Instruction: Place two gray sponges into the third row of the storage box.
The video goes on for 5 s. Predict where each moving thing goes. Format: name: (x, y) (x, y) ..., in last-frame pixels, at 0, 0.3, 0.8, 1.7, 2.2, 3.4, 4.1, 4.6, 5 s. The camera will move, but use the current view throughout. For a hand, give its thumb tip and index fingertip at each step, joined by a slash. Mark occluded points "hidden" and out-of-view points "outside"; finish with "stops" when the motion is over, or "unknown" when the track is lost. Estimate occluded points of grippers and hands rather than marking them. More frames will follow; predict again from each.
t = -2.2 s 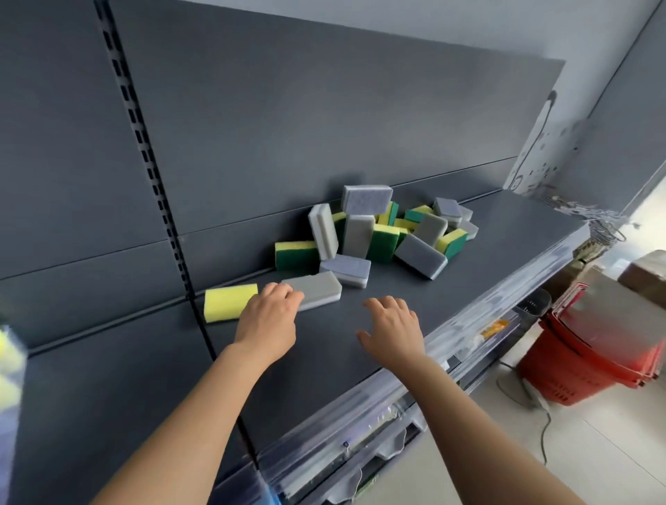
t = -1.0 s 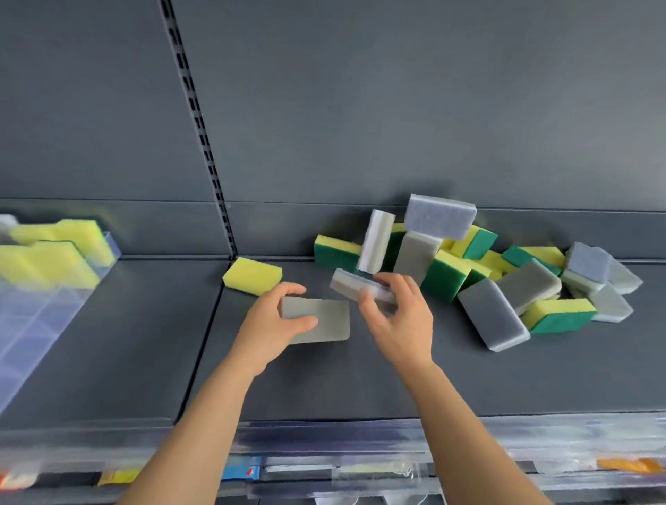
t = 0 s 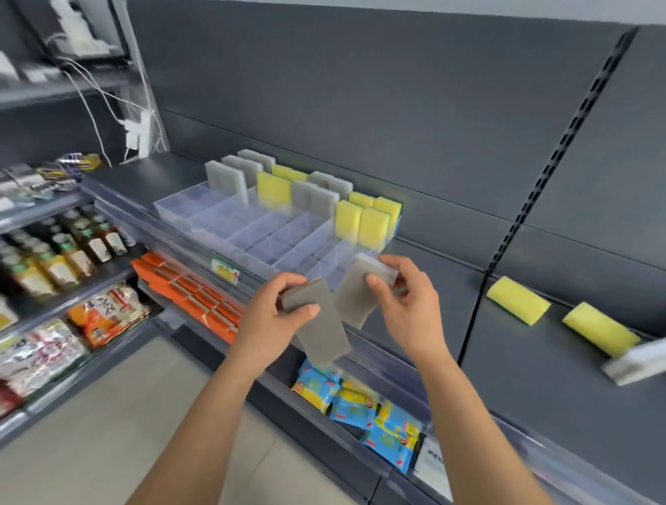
gray sponge: (316, 322) (209, 309) (158, 250) (167, 162) (179, 172) (194, 183) stops
gray sponge: (362, 291) (261, 279) (205, 228) (207, 176) (209, 193) stops
left hand: (319, 306)/(311, 284) (216, 289)/(215, 264) (160, 235)/(163, 215) (168, 153)/(172, 139) (181, 165)/(189, 155) (188, 179)/(199, 160) (234, 223)/(253, 207) (312, 316)/(336, 302) (412, 384)/(443, 371)
right hand: (369, 276)/(375, 261) (266, 263)/(273, 249) (208, 214)/(215, 204) (207, 166)/(215, 158) (208, 187)/(218, 180) (205, 188)/(226, 170) (251, 241)/(276, 230) (331, 355)/(369, 346) (433, 447)/(484, 445)

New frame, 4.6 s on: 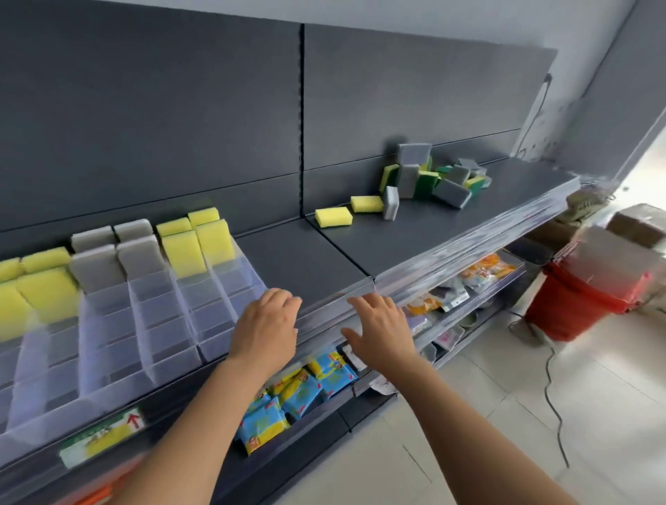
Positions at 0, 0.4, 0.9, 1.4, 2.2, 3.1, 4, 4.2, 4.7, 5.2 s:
gray sponge: (391, 202) (391, 202) (391, 202) (394, 189) (413, 191) (341, 226) (98, 322) outside outside outside
gray sponge: (452, 193) (452, 193) (452, 193) (452, 193) (442, 185) (358, 215) (154, 283) (74, 301) outside outside
left hand: (297, 324)/(300, 297) (382, 286)/(383, 265) (413, 221)/(413, 208) (399, 207)/(401, 197) (408, 189)/(407, 179) (334, 219)/(327, 204) (71, 311)/(52, 284) outside outside outside
right hand: (341, 324)/(349, 294) (414, 299)/(421, 275) (444, 233)/(450, 220) (449, 201)/(455, 190) (446, 184)/(448, 188) (360, 200)/(352, 193) (152, 258)/(144, 248) (68, 276)/(60, 265) outside outside

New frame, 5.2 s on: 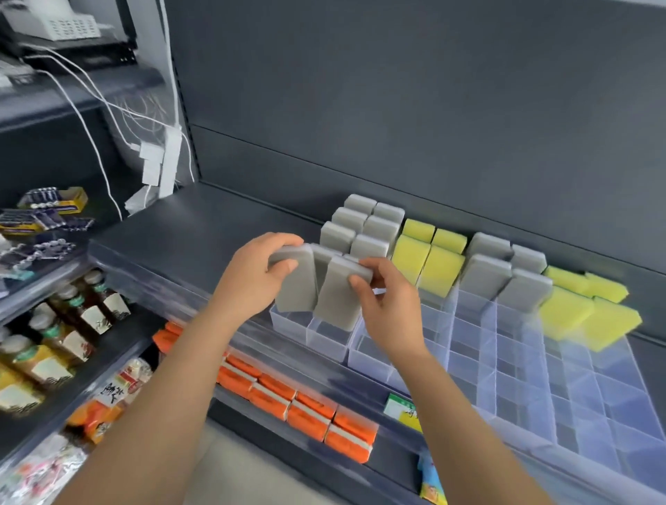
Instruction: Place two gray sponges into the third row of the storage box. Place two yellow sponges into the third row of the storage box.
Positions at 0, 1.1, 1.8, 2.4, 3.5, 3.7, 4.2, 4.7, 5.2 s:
gray sponge: (296, 279) (302, 302) (300, 292) stops
gray sponge: (342, 294) (337, 314) (325, 302) stops
left hand: (290, 259)/(302, 240) (299, 286)/(318, 275) (320, 290)/(327, 266) (513, 403)/(527, 370) outside outside outside outside outside
right hand: (356, 274)/(358, 263) (344, 304)/(346, 291) (354, 320)/(374, 286) (593, 454)/(617, 418) outside outside outside outside outside

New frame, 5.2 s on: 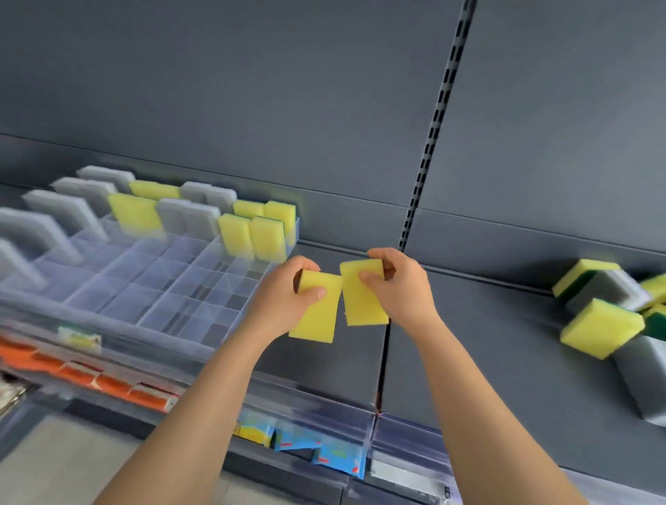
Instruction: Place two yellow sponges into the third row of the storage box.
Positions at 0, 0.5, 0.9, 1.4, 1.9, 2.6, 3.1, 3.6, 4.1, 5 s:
yellow sponge with green backing: (316, 306) (131, 286) (77, 250) (70, 210) (73, 212) (82, 213) (89, 224) (92, 228) (82, 227) (71, 225)
yellow sponge with green backing: (364, 293) (191, 268) (126, 230) (117, 204) (121, 222) (122, 235) (121, 234) (120, 234) (109, 231) (103, 231)
left hand: (322, 286)/(321, 271) (130, 270)/(129, 245) (66, 241)/(64, 219) (63, 203)/(66, 185) (73, 207)/(87, 188) (70, 202)/(88, 197) (68, 224)/(83, 220) (88, 215)/(105, 213) (94, 218)/(103, 208) (192, 285)/(207, 278)
right hand: (364, 270)/(366, 250) (187, 257)/(198, 239) (122, 224)/(133, 205) (121, 201)/(126, 190) (121, 216)/(132, 204) (129, 229)/(137, 217) (130, 231)/(139, 215) (131, 231)/(138, 220) (123, 231)/(134, 214) (229, 318)/(256, 298)

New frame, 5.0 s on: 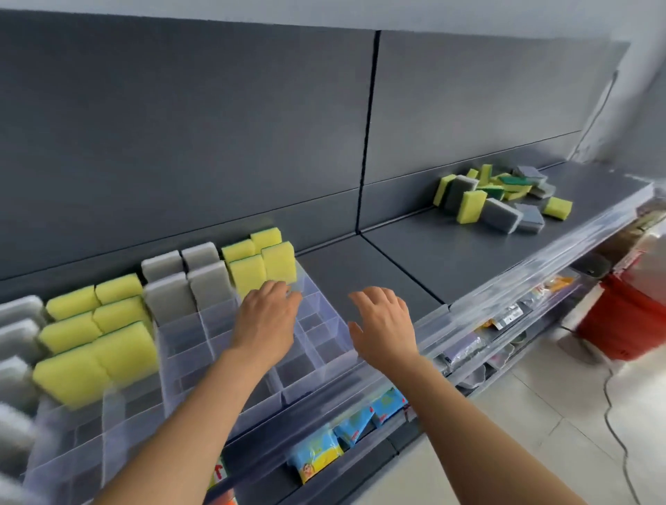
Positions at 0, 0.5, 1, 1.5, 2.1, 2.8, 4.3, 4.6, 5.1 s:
yellow sponge with green backing: (443, 188) (443, 188) (443, 188) (443, 188) (447, 180) (447, 216) (380, 385) (312, 446) (148, 430)
yellow sponge with green backing: (471, 206) (471, 206) (471, 206) (471, 206) (474, 202) (479, 204) (377, 326) (317, 368) (182, 353)
left hand: (277, 330)/(290, 312) (416, 297)/(421, 283) (478, 246)/(477, 235) (478, 201)/(469, 187) (447, 190)/(455, 175) (462, 203)/(455, 196) (362, 374)/(365, 359) (283, 436)/(286, 421) (107, 417)/(106, 399)
right hand: (348, 318)/(351, 291) (473, 293)/(472, 275) (515, 261)/(515, 246) (500, 214)/(500, 203) (483, 197)/(481, 186) (486, 193)/(482, 185) (383, 294)/(374, 291) (320, 334)/(310, 329) (186, 322)/(177, 312)

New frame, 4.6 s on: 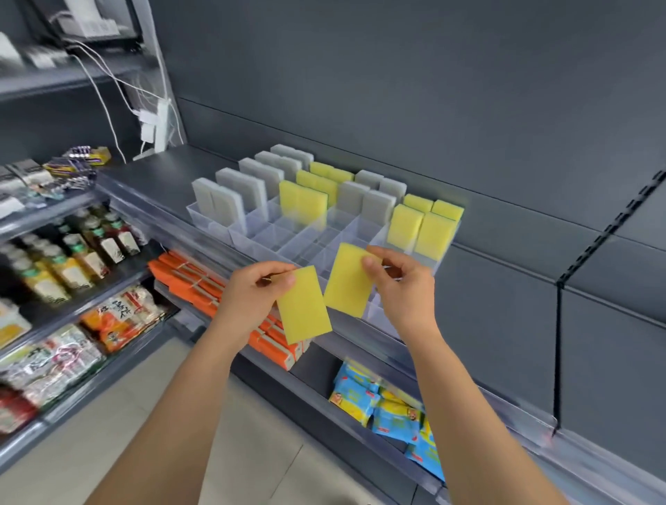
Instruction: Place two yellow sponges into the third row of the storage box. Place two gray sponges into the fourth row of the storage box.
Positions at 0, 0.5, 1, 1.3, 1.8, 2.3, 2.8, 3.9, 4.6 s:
yellow sponge with green backing: (303, 304) (273, 225) (268, 193) (274, 196) (272, 204) (275, 212) (274, 210) hidden hidden
yellow sponge with green backing: (351, 280) (316, 213) (301, 203) (299, 213) (298, 222) (298, 222) (298, 220) (298, 220) hidden
left hand: (294, 275)/(300, 268) (267, 201)/(271, 193) (267, 178)/(275, 168) (271, 184)/(282, 174) (271, 192)/(282, 183) (270, 198)/(285, 192) (265, 201)/(284, 195) (432, 295)/(448, 289) outside
right hand: (366, 257)/(365, 249) (327, 195)/(329, 189) (309, 191)/(312, 184) (302, 203)/(306, 198) (302, 213)/(305, 210) (303, 215)/(309, 205) (300, 218)/(308, 202) (488, 356)/(512, 351) outside

